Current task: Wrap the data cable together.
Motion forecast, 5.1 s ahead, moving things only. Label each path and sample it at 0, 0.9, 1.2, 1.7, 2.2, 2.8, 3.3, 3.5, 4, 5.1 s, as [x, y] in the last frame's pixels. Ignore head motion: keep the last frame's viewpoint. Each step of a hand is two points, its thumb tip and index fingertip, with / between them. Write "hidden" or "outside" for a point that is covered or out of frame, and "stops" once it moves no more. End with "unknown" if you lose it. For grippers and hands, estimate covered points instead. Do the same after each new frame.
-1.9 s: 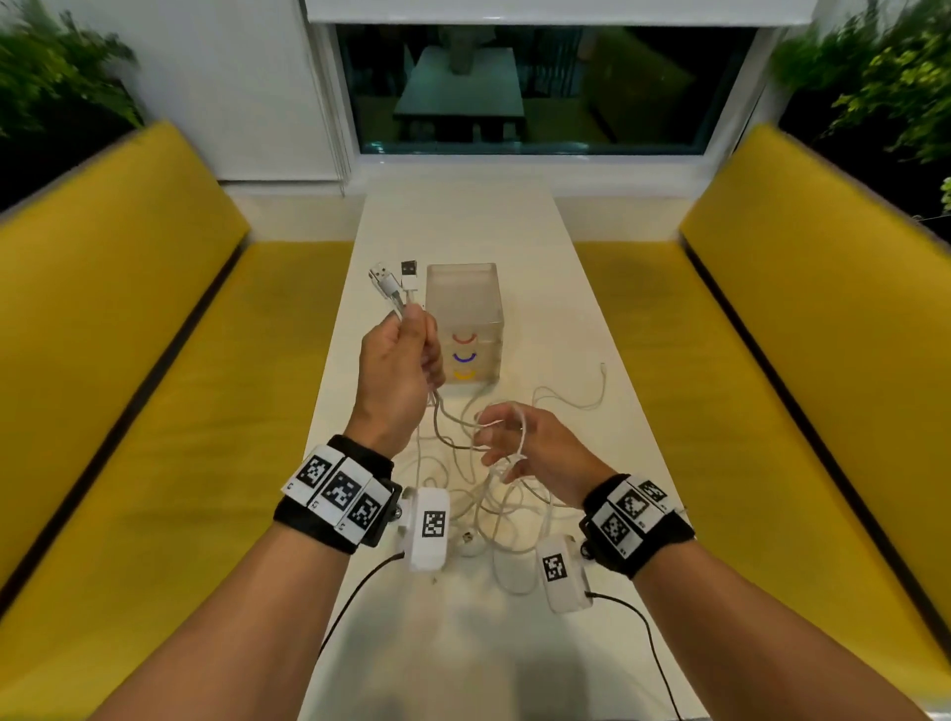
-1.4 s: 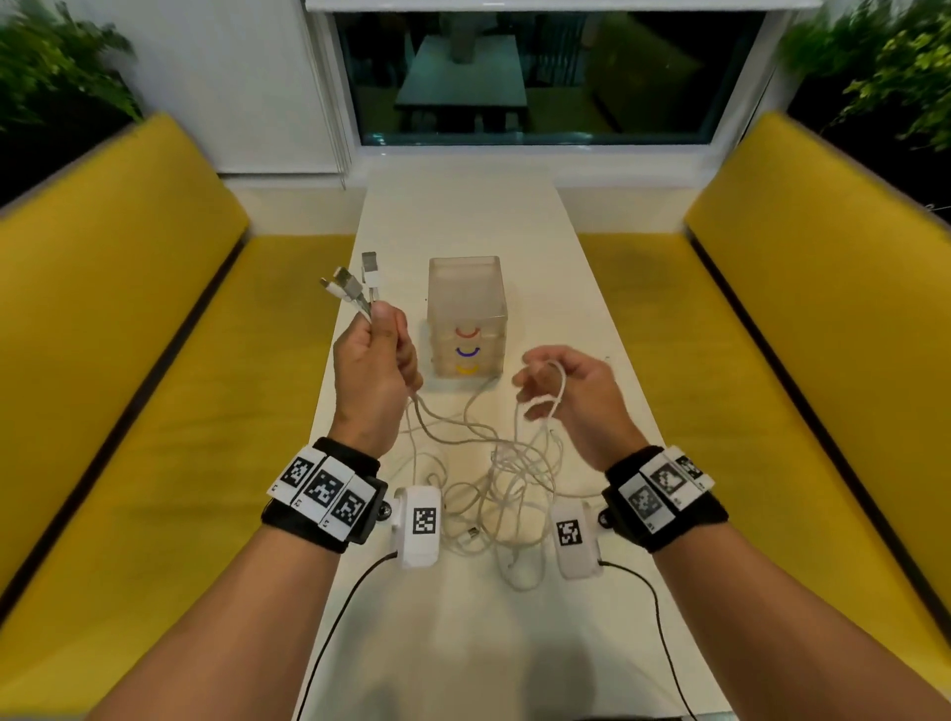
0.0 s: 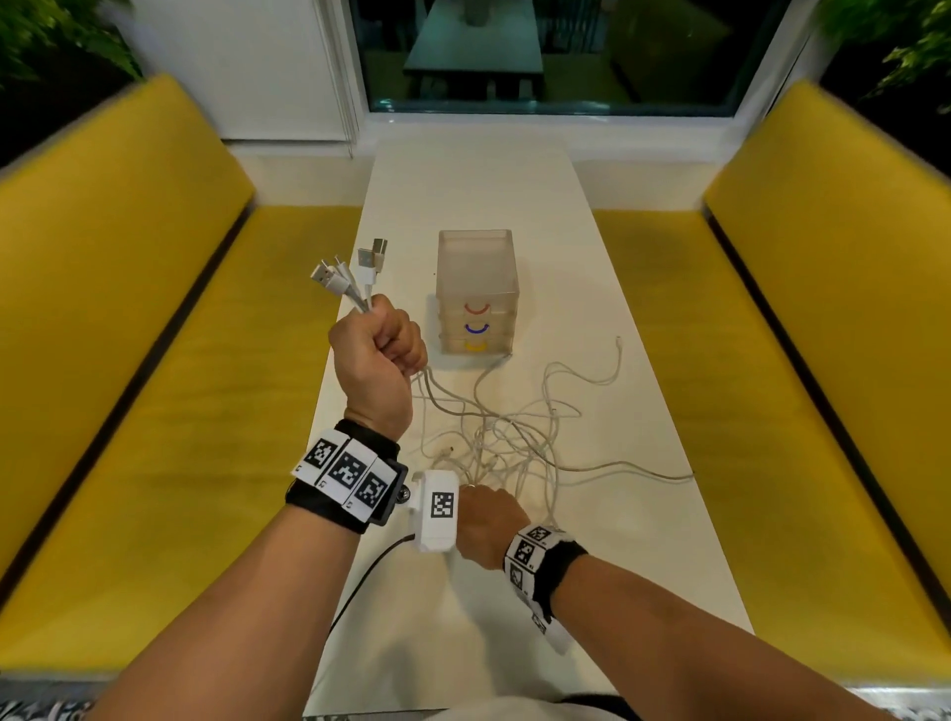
bunch of white data cables: [464, 407] [461, 421] [451, 426] [474, 442] [495, 448] [474, 430] [459, 420] [464, 424] [479, 422] [478, 420]
left hand: [387, 316]/[374, 344] [375, 326]/[367, 353] [399, 326]/[383, 358] [454, 335]/[458, 363] [506, 361]/[523, 390] [439, 285]/[460, 327] [429, 289]/[459, 318] [440, 294]/[463, 329] [420, 266]/[437, 309] [366, 273]/[394, 314]
right hand: [466, 530]/[465, 528] [462, 542]/[470, 528] [461, 459]/[464, 478] [490, 394]/[485, 394] [502, 338]/[498, 360] [461, 414]/[480, 409] [463, 395]/[463, 392] [462, 399]/[467, 410] [515, 418]/[553, 439] [564, 409]/[563, 393]

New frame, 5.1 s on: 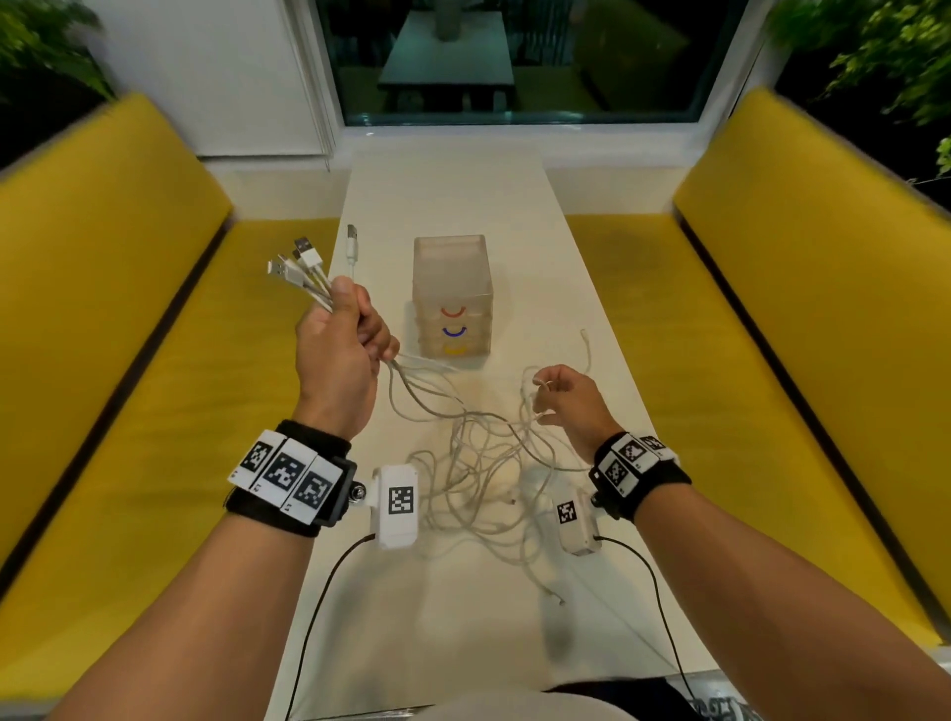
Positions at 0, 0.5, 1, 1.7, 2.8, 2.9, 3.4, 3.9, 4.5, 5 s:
bunch of white data cables: [453, 415] [434, 422] [434, 433] [421, 431] [438, 424] [453, 419] [461, 422] [456, 419] [465, 419] [470, 420]
left hand: [336, 275]/[364, 314] [363, 295]/[374, 331] [400, 314]/[405, 351] [373, 313]/[379, 353] [403, 316]/[413, 353] [420, 318]/[435, 354] [445, 329]/[460, 360] [450, 332]/[462, 360] [460, 323]/[492, 346] [453, 324]/[478, 367]
right hand: [538, 403]/[536, 388] [479, 446]/[460, 453] [461, 489]/[465, 478] [466, 439]/[464, 442] [478, 361]/[475, 365] [479, 330]/[479, 339] [466, 321]/[459, 321] [462, 340]/[447, 317] [460, 345]/[454, 338] [467, 349]/[471, 335]

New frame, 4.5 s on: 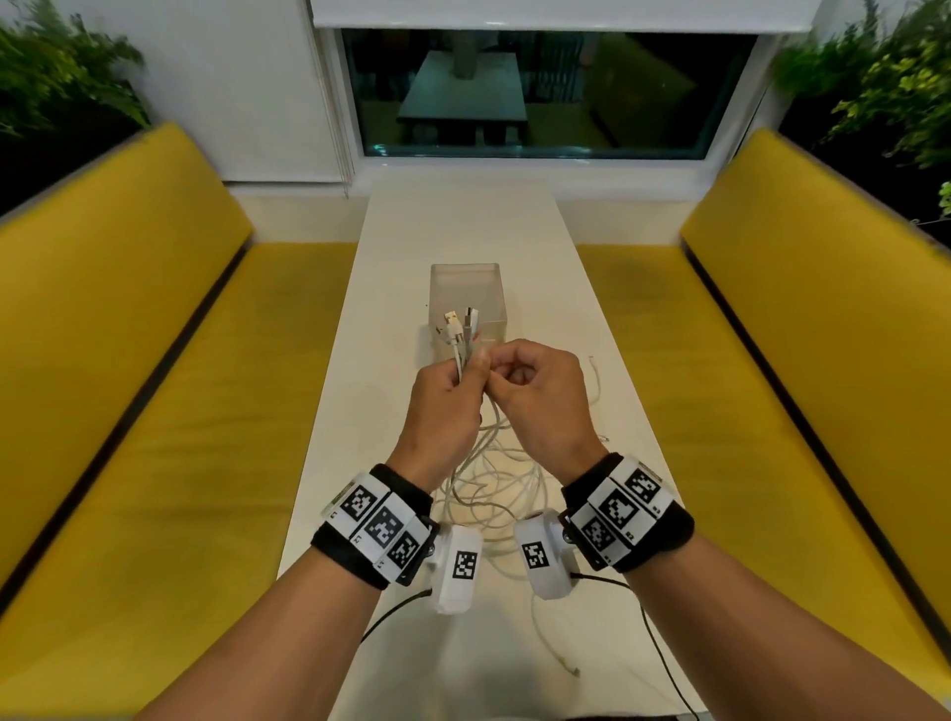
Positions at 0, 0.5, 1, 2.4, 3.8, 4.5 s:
bunch of white data cables: [483, 443] [489, 444] [477, 446] [457, 433] [465, 440] [440, 382]
left hand: [481, 350]/[512, 373] [474, 351]/[498, 392] [438, 335]/[474, 350] [422, 302]/[438, 353] [438, 330]/[435, 369] [379, 240]/[377, 303]
right hand: [480, 370]/[474, 364] [486, 375]/[490, 361] [464, 392]/[485, 420] [482, 432]/[519, 458] [497, 381]/[495, 406] [507, 392]/[508, 423]

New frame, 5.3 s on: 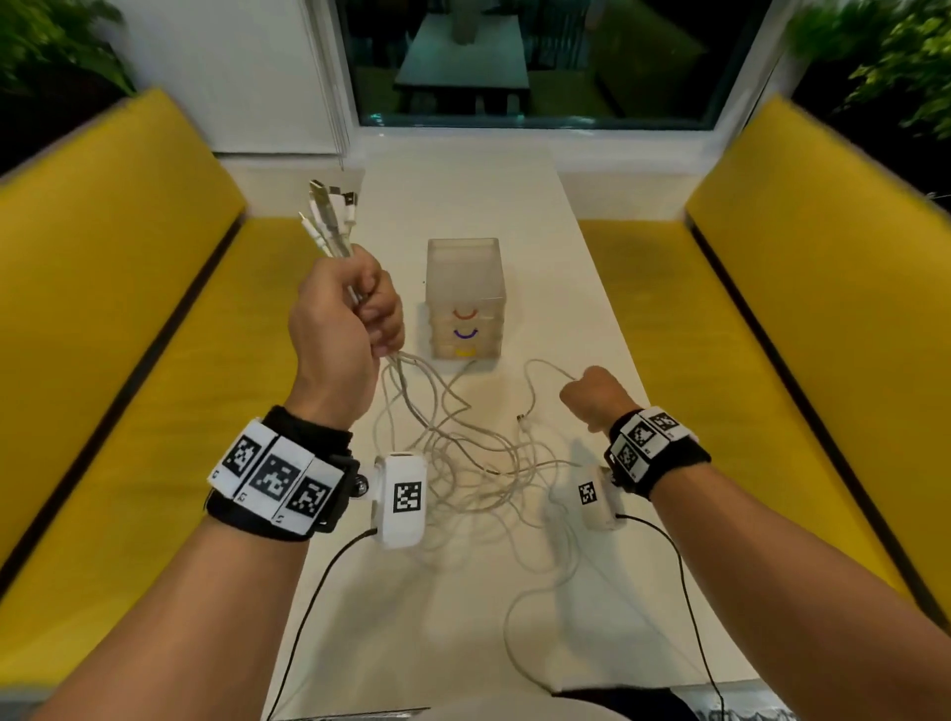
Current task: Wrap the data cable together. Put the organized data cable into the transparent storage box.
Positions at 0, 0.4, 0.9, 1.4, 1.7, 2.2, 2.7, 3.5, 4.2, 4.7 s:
bunch of white data cables: [438, 413] [451, 394] [422, 364] [429, 253] [445, 197] [425, 322] [428, 403] [417, 412] [453, 422] [442, 428]
left hand: [367, 275]/[355, 295] [423, 271]/[425, 304] [289, 195]/[319, 258] [230, 179]/[257, 235] [244, 183]/[267, 238] [248, 204]/[265, 265] [315, 261]/[313, 309] [339, 314]/[337, 341] [353, 339]/[357, 363] [355, 346]/[355, 368]
right hand: [574, 395]/[581, 391] [415, 342]/[403, 311] [444, 416]/[469, 421] [504, 260]/[517, 324] [571, 125]/[555, 171] [523, 382]/[529, 407] [528, 442]/[518, 399] [411, 402]/[432, 345] [414, 470]/[414, 446] [407, 469]/[408, 461]

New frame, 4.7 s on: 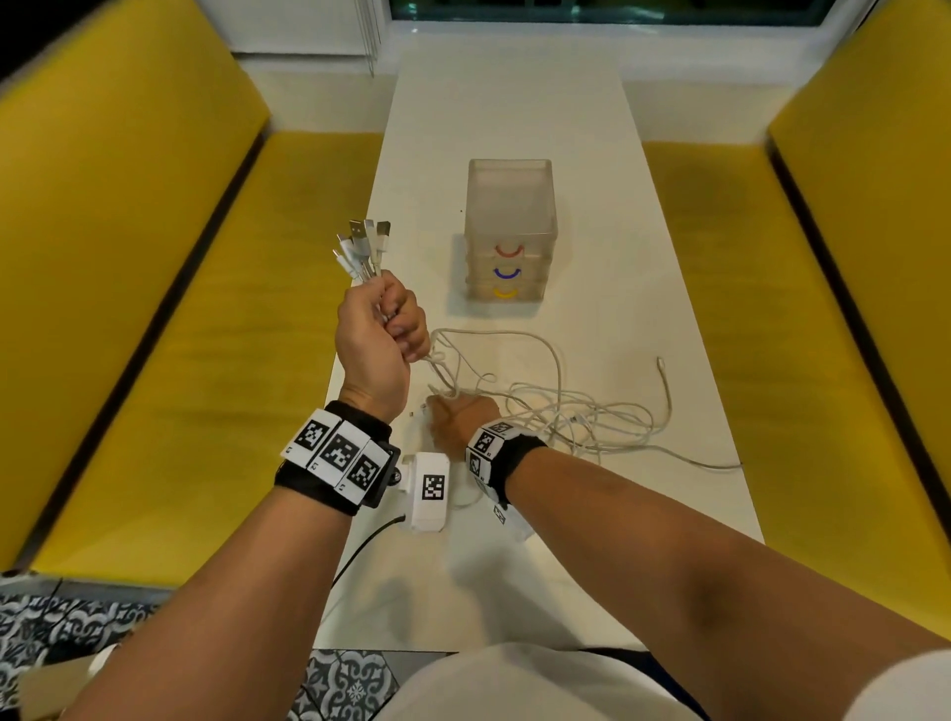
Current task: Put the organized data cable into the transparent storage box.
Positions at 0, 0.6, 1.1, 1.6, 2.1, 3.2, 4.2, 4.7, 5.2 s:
bunch of white data cables: [483, 387] [469, 385] [514, 371] [520, 386] [467, 333] [535, 383] [491, 358] [497, 371] [530, 367]
left hand: [386, 287]/[386, 314] [373, 287]/[373, 316] [494, 253]/[530, 290] [489, 246]/[531, 293] [285, 135]/[318, 181] [478, 237]/[507, 290] [316, 183]/[327, 242] [374, 214]/[370, 272] [478, 246]/[487, 296]
right hand: [438, 418]/[440, 409] [450, 444]/[447, 445] [514, 274]/[517, 281] [518, 302]/[515, 294] [549, 392]/[579, 408] [562, 269]/[549, 275] [572, 421]/[613, 437] [612, 446]/[623, 404] [478, 381]/[492, 389]

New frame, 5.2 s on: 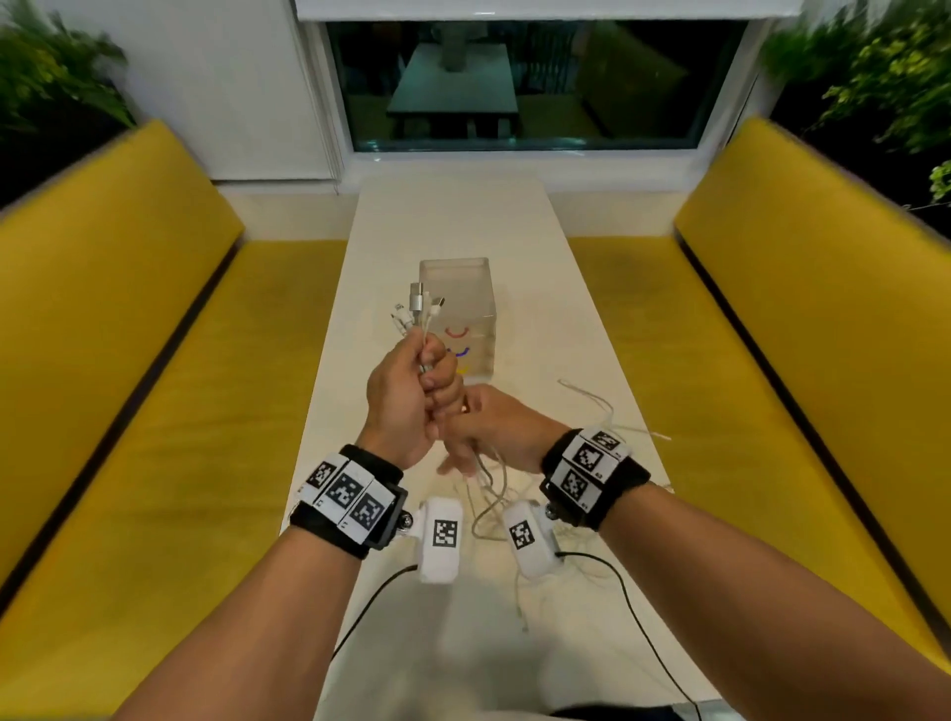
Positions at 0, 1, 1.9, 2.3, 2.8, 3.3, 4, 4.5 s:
bunch of white data cables: [468, 424] [455, 472] [470, 478] [463, 468] [455, 442] [453, 424] [444, 438] [420, 446]
left hand: [419, 329]/[427, 367] [431, 382]/[434, 416] [494, 429]/[476, 480] [482, 444]/[474, 467] [455, 421]/[461, 445] [463, 383]/[481, 389] [439, 372]/[450, 407] [411, 357]/[410, 394]
right hand: [427, 440]/[437, 444] [492, 464]/[509, 492] [476, 436]/[524, 436] [458, 409]/[509, 437] [472, 378]/[496, 415] [455, 418]/[454, 430] [469, 472]/[522, 497] [500, 453]/[508, 490]

